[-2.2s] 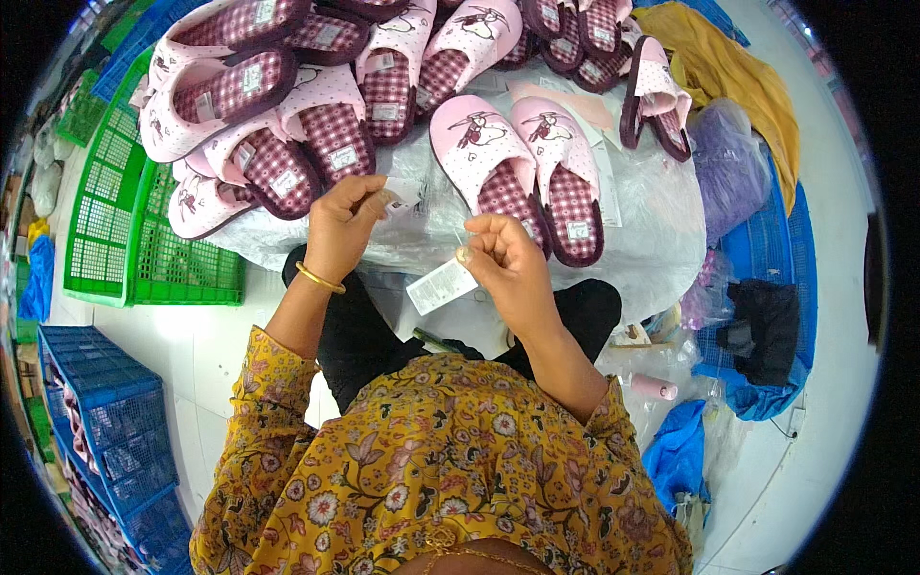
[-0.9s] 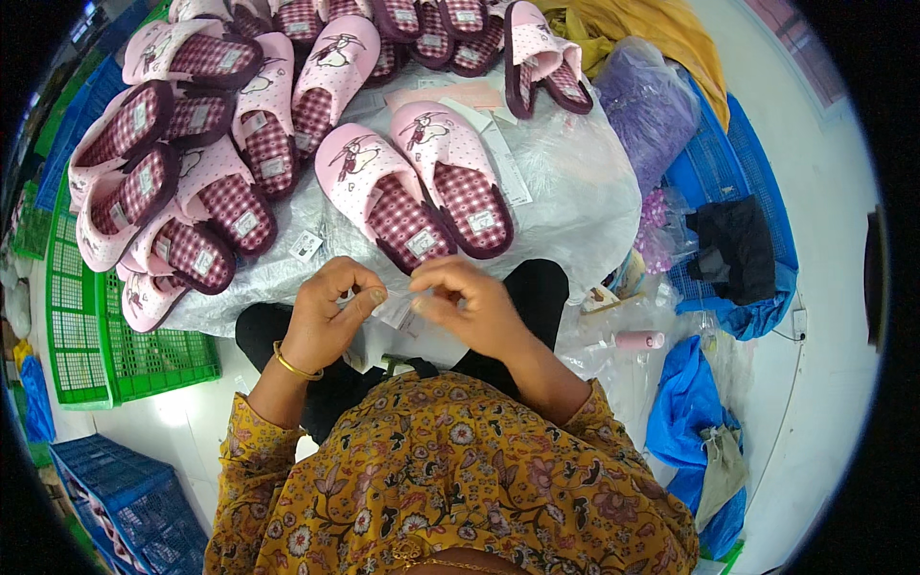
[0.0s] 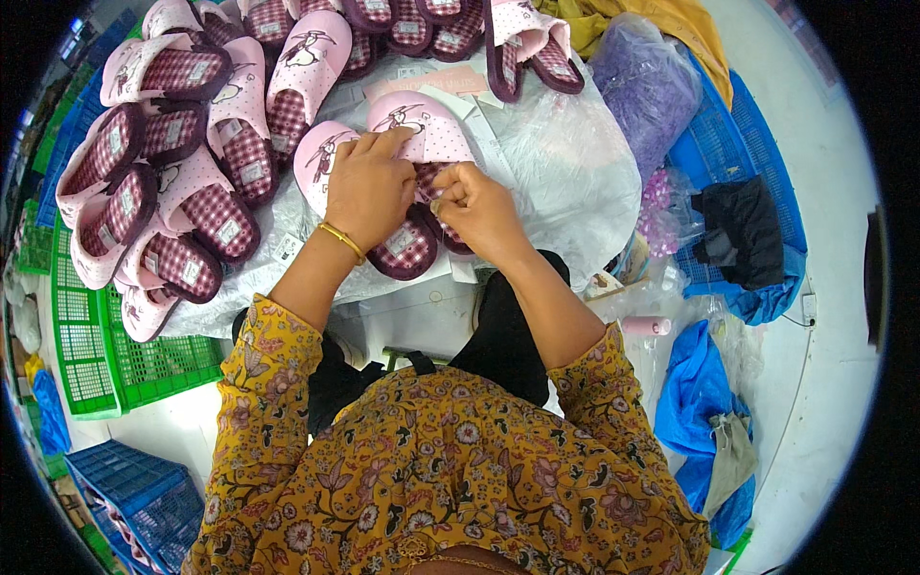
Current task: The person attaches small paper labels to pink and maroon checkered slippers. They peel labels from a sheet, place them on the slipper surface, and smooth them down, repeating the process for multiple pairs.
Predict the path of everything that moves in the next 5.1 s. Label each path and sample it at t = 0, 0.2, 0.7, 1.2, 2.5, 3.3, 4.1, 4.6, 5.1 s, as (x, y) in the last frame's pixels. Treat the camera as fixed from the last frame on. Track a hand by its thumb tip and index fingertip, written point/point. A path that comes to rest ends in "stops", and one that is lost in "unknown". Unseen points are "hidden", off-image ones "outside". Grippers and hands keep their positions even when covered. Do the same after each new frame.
bunch of folded paper labels: (461, 269) (461, 268) (460, 265) hidden (415, 281) (419, 279) (505, 199) (443, 197) (437, 202)
needle with thread: hidden hidden hidden (414, 162) hidden hidden hidden (362, 186) (363, 185)
left hand: (409, 185)/(409, 180) (406, 189)/(412, 182) (408, 187)/(417, 180) (400, 155)/(404, 147) (377, 191)/(381, 180) (361, 178)/(373, 171) (368, 183)/(370, 173) (351, 186)/(353, 185) (355, 183)/(361, 184)
right hand: (437, 205)/(440, 189) (437, 209)/(441, 188) (431, 200)/(438, 181) (423, 173)/(422, 162) (401, 198)/(407, 176) (436, 254)/(449, 235) (499, 208)/(504, 206) (442, 210)/(447, 187) (438, 209)/(437, 200)

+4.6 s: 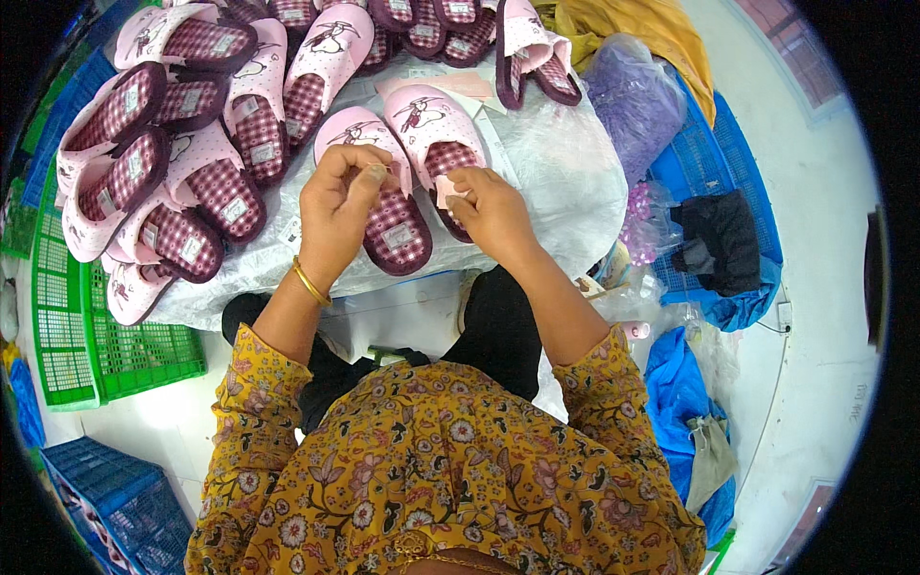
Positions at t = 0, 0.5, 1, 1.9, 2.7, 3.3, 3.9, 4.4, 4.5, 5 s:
pair of pink checkered slippers: (405, 167) (405, 167) (405, 167) (405, 167) (405, 167) (401, 164) outside hidden hidden hidden
bunch of folded paper labels: (450, 191) (444, 196) (448, 187) hidden hidden (498, 187) outside hidden hidden hidden
needle with thread: (385, 170) (382, 171) (433, 192) hidden hidden hidden hidden hidden hidden hidden
left hand: (375, 169)/(377, 168) (375, 168)/(380, 170) (423, 196)/(423, 191) (426, 195)/(425, 196) (436, 199)/(436, 196) (348, 190)/(340, 188) (355, 218)/(350, 213) (348, 225)/(343, 219) (350, 223)/(345, 217) (357, 212)/(352, 205)
right hand: (449, 203)/(455, 182) (446, 202)/(445, 194) (451, 195)/(451, 185) (449, 202)/(446, 195) (445, 210)/(454, 202) (405, 170)/(412, 131) outside (534, 66)/(555, 33) (542, 62)/(555, 39) (565, 35)/(561, 20)

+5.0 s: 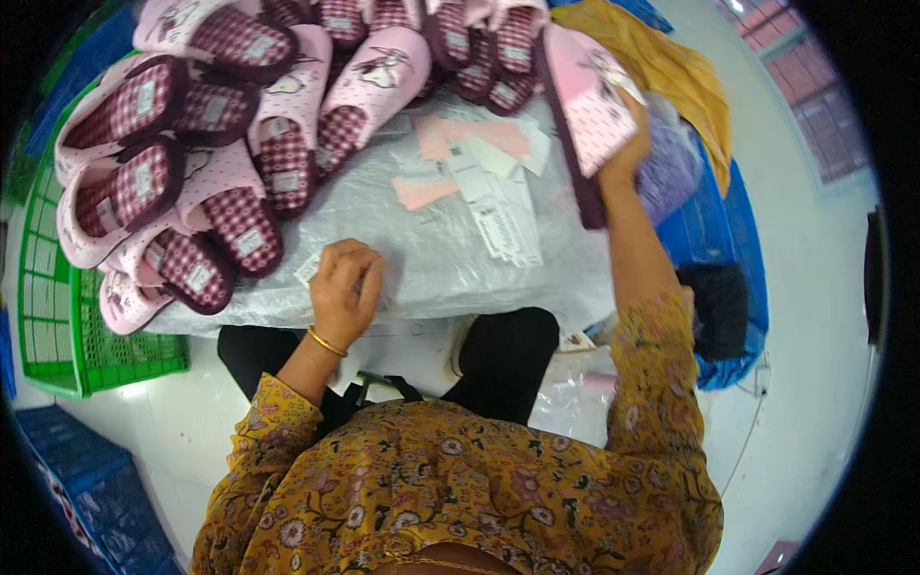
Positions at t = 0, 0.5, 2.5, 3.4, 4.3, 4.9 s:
pair of pink checkered slippers: (592, 115) (448, 210) (415, 216) stops
pink paper label: (424, 190) hidden hidden hidden hidden (502, 207)
needle with thread: hidden hidden (512, 354) (519, 334) (517, 335) (536, 322)
left hand: (379, 263)/(376, 257) (412, 295)/(368, 236) (549, 274)/(567, 246) (491, 171)/(485, 143) (483, 157)/(464, 144) (494, 183)/(496, 188)
right hand: (616, 109)/(615, 92) (455, 193)/(463, 174) (513, 354)/(512, 347) (519, 329)/(519, 327) (518, 332)/(519, 328) (535, 324)/(538, 313)

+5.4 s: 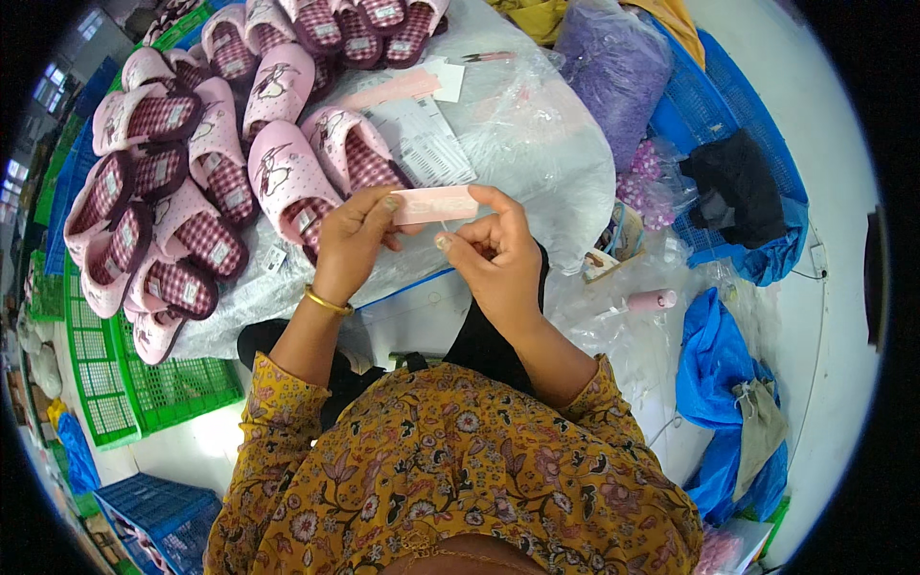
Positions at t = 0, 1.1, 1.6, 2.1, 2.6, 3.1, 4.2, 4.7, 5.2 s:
pink paper label: (433, 206) (438, 225) (434, 229) (432, 237) (444, 297) hidden hidden hidden hidden
long white barcode label: hidden hidden hidden hidden hidden hidden (473, 153) (448, 197) (427, 251)
needle with thread: (444, 230) (422, 244) (421, 248) (420, 253) (433, 254) (471, 242) (464, 175) (458, 201) hidden
left hand: (390, 200)/(403, 195) (410, 239)/(428, 220) (411, 242)/(425, 222) (409, 251)/(423, 240) (425, 254)/(423, 248) (429, 180)/(419, 163) (437, 216)/(437, 212) (432, 211)/(434, 206) (430, 240)/(433, 228)
right hand: (442, 238)/(468, 194) (422, 251)/(432, 211) (423, 250)/(429, 220) (421, 254)/(429, 231) (439, 260)/(445, 239) (471, 245)/(473, 233) (468, 177)/(471, 175) (461, 202)/(464, 198) (447, 234)/(453, 221)

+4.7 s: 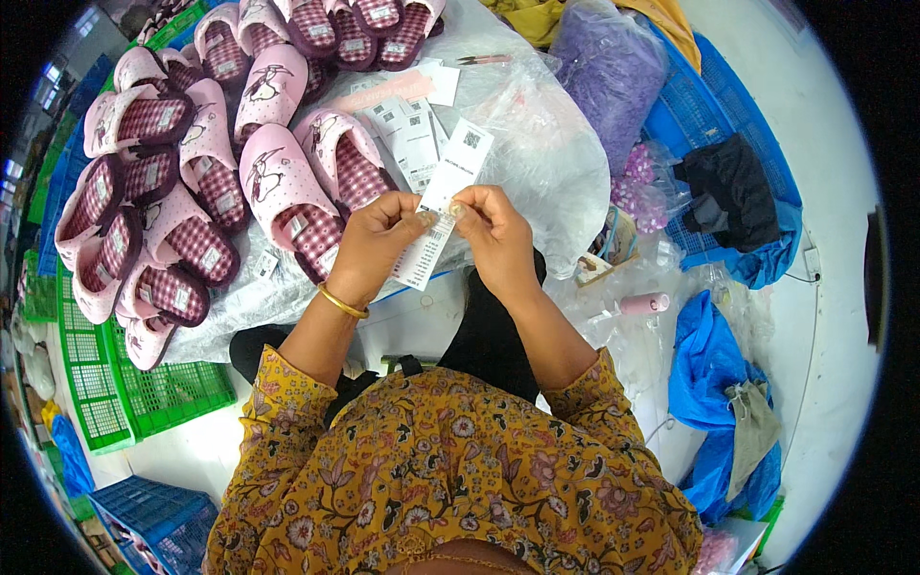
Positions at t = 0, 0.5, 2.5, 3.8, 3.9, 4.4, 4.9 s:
pair of pink checkered slippers: (316, 188) (316, 188) (316, 188) (407, 148) (403, 148) stops
long white barcode label: (443, 204) (422, 259) (413, 281) hidden hidden (458, 248) (457, 250)
left hand: (426, 218)/(429, 213) (425, 249)/(428, 236) (398, 265)/(397, 255) (439, 147)/(433, 138) (438, 146)/(439, 134) (305, 150)/(305, 130) (319, 135)/(315, 127)
right hand: (456, 210)/(458, 205) (442, 243)/(449, 230) (428, 280)/(431, 269) (477, 209)/(479, 203) stops

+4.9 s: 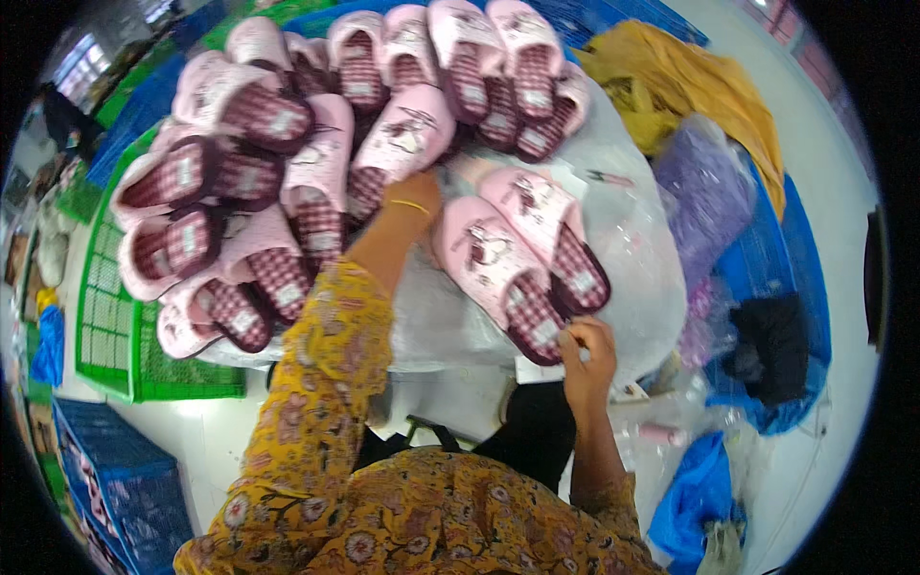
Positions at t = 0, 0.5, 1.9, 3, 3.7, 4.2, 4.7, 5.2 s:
long white barcode label: (539, 369) (545, 370) (544, 370) (414, 394) (435, 418) (412, 410) (423, 394) (424, 406)
white printed label: hidden hidden (412, 263) (414, 328) (437, 397) (405, 400) (422, 390) (403, 410)
small white QR code tag: (352, 319) (352, 319) (352, 319) (352, 319) (352, 319) (352, 319) (363, 315) (381, 317)
needle with thread: hidden hidden (572, 319) (426, 328) (435, 353) (419, 373) (425, 368) (412, 355)
left hand: (439, 194)/(436, 182) (446, 206)/(441, 205) (425, 261)/(415, 256) (419, 323)/(402, 327) (423, 361)/(430, 350) (404, 371)/(405, 362) (356, 313)/(371, 305) (373, 316)/(363, 310)
right hand: (569, 339)/(574, 333) (576, 330)/(579, 331) (570, 327)/(576, 325) (429, 346)/(448, 302) (440, 368)/(442, 356) (420, 381)/(423, 364) (427, 371)/(428, 363) (410, 361)/(417, 343)

